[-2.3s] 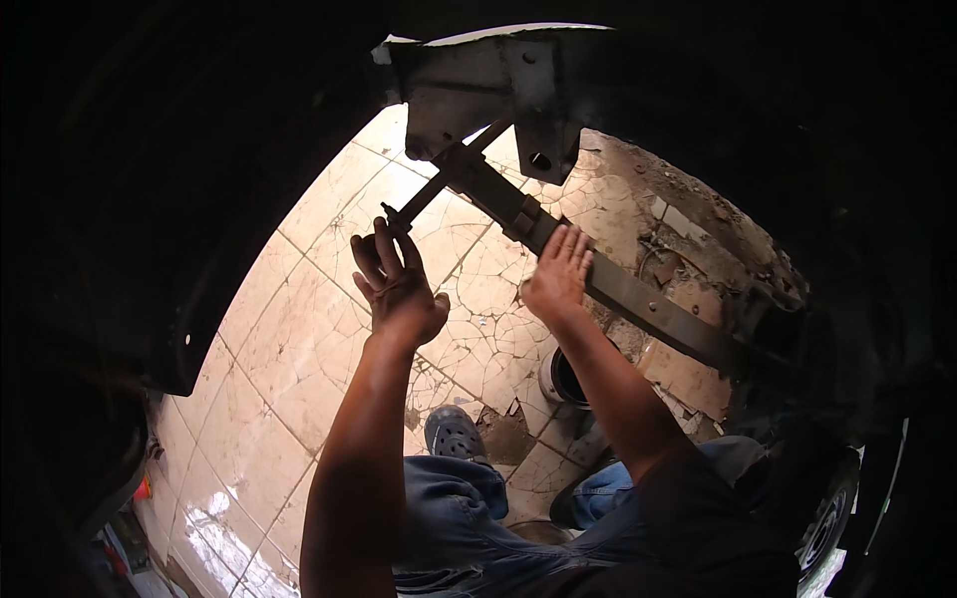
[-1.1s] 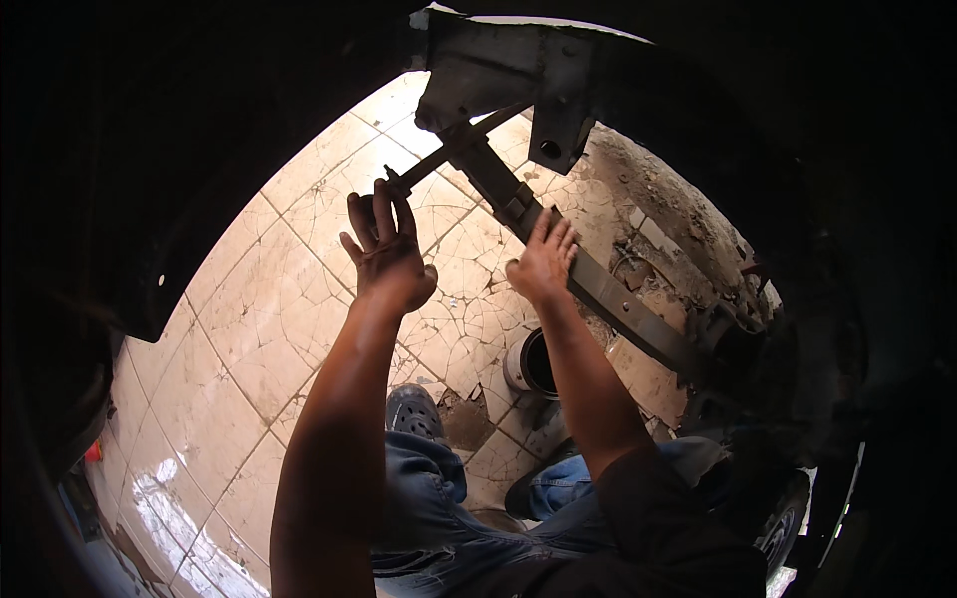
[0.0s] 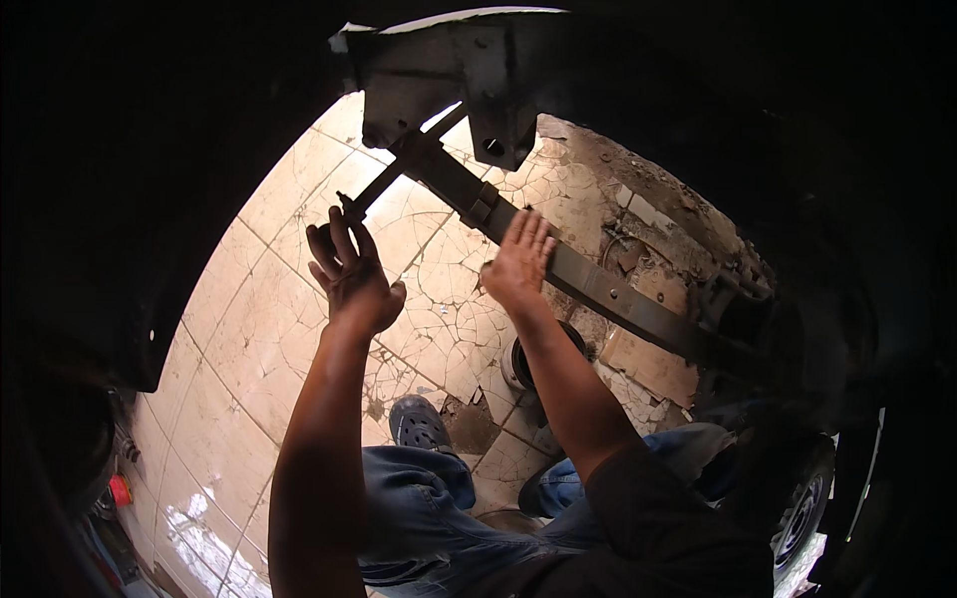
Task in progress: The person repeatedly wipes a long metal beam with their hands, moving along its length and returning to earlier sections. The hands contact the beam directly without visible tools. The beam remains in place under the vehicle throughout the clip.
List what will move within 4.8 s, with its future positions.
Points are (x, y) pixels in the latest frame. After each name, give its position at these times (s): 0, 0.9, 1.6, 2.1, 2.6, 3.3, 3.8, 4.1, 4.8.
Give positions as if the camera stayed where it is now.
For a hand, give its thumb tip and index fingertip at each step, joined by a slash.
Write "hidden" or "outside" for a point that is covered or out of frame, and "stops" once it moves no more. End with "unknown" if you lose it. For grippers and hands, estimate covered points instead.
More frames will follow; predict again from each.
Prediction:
dark piece of sandpaper: (526, 223) (527, 217) (521, 222) (509, 211) (502, 221) (545, 236) (555, 241) (573, 259) (573, 261)
right hand: (492, 264)/(530, 210) (499, 260)/(531, 206) (497, 269)/(522, 213) (479, 257)/(515, 198) (481, 269)/(502, 205) (534, 285)/(544, 226) (538, 279)/(559, 224) (554, 299)/(575, 244) (551, 300)/(576, 248)

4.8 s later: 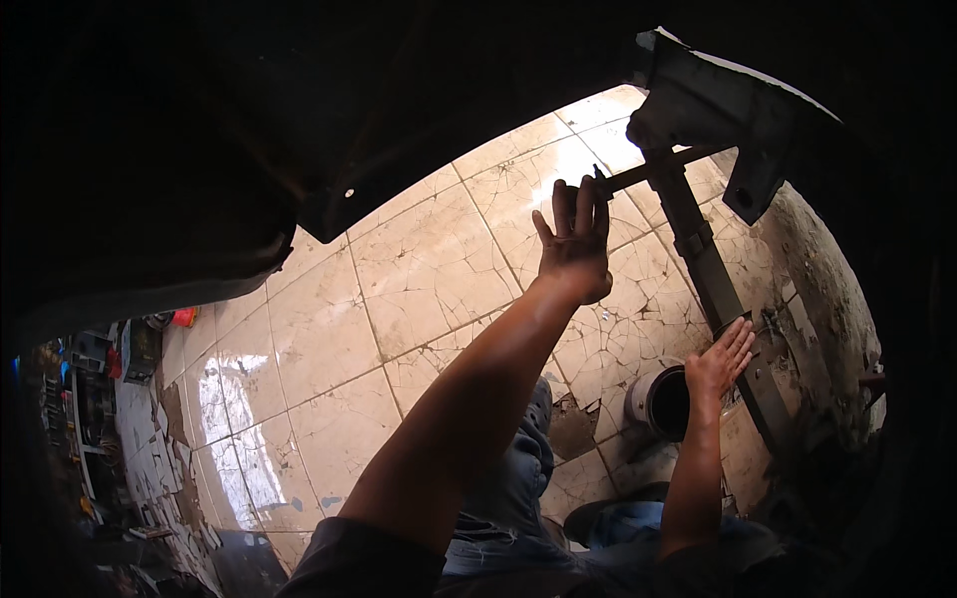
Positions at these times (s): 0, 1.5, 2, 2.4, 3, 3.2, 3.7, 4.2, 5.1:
dark piece of sandpaper: (739, 329) (712, 251) (710, 259) (745, 336) (725, 336) (725, 336) (733, 337) stops
left hand: (599, 273)/(594, 194) (597, 275)/(591, 187) (600, 274)/(593, 190) (602, 269)/(595, 185) (581, 251)/(569, 175) (589, 261)/(574, 185) (570, 263)/(576, 185) (584, 300)/(597, 238) (605, 259)/(625, 200)
right hand: (704, 355)/(747, 319) (672, 280)/(716, 241) (667, 291)/(716, 249) (708, 364)/(751, 327) (702, 373)/(735, 329) stops

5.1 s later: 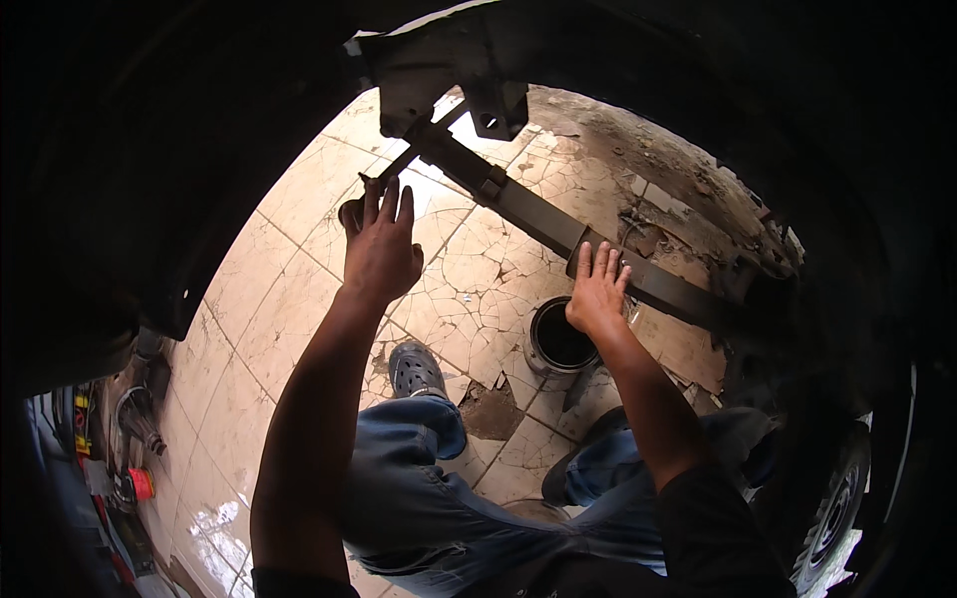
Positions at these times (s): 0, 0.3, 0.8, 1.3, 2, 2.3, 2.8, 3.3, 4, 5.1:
left hand: (412, 247)/(402, 188) (382, 263)/(363, 199) (381, 263)/(368, 201) (385, 267)/(378, 207) (388, 273)/(377, 210) (387, 270)/(377, 212) (394, 275)/(385, 215) (388, 273)/(381, 214) (390, 276)/(374, 224) (429, 259)/(385, 217)

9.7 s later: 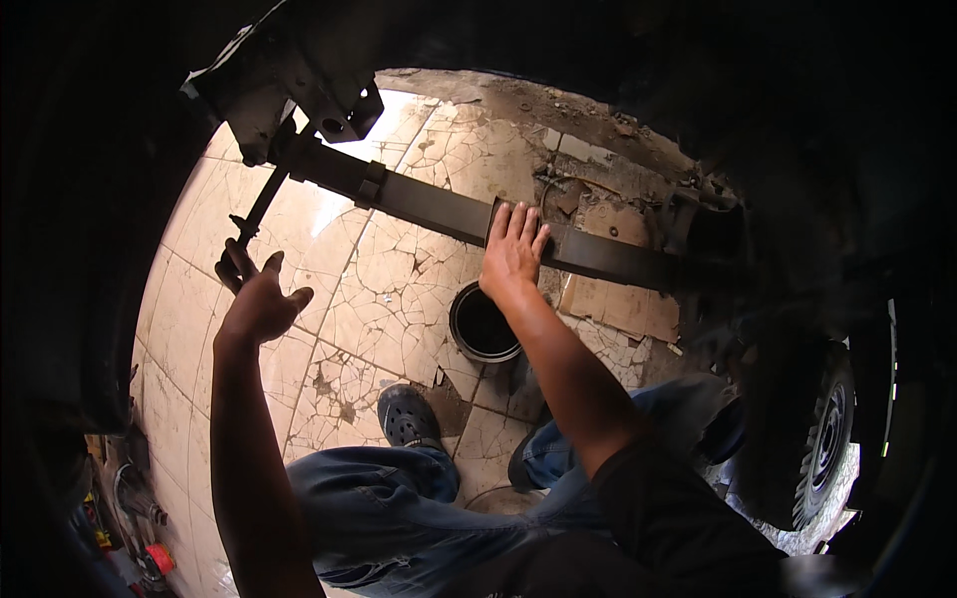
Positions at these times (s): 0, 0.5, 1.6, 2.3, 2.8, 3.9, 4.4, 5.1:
dark piece of sandpaper: (505, 223) (498, 239) (512, 258) (517, 218) (526, 216) (511, 219) (504, 245) (538, 257)
right hand: (491, 257)/(506, 207) (492, 272)/(503, 215) (528, 295)/(507, 238) (493, 270)/(521, 204) (513, 252)/(534, 199) (497, 258)/(508, 203) (500, 283)/(506, 224) (541, 289)/(549, 237)

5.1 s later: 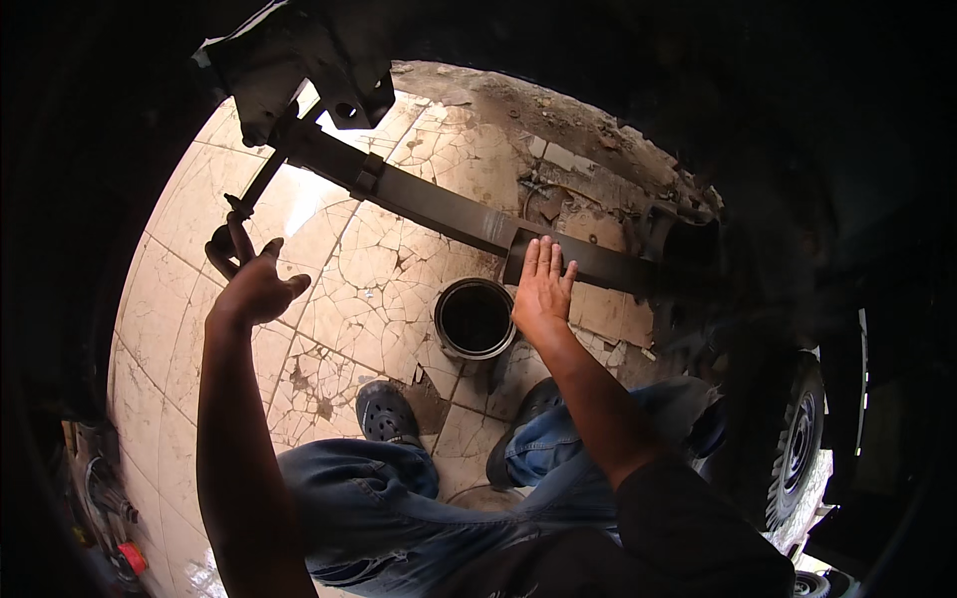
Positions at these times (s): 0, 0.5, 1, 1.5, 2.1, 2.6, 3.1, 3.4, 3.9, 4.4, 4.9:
dark piece of sandpaper: (525, 257) (532, 237) (546, 235) (535, 251) (546, 236) (533, 253) (541, 239) (546, 238) (551, 237) (549, 239) (557, 251)
right hand: (526, 289)/(537, 239) (513, 283)/(537, 214) (516, 285)/(541, 221) (510, 298)/(538, 232) (517, 285)/(543, 221) (514, 297)/(540, 234) (515, 277)/(545, 221) (518, 277)/(545, 220) (539, 290)/(543, 220) (544, 286)/(535, 220) (553, 296)/(546, 232)

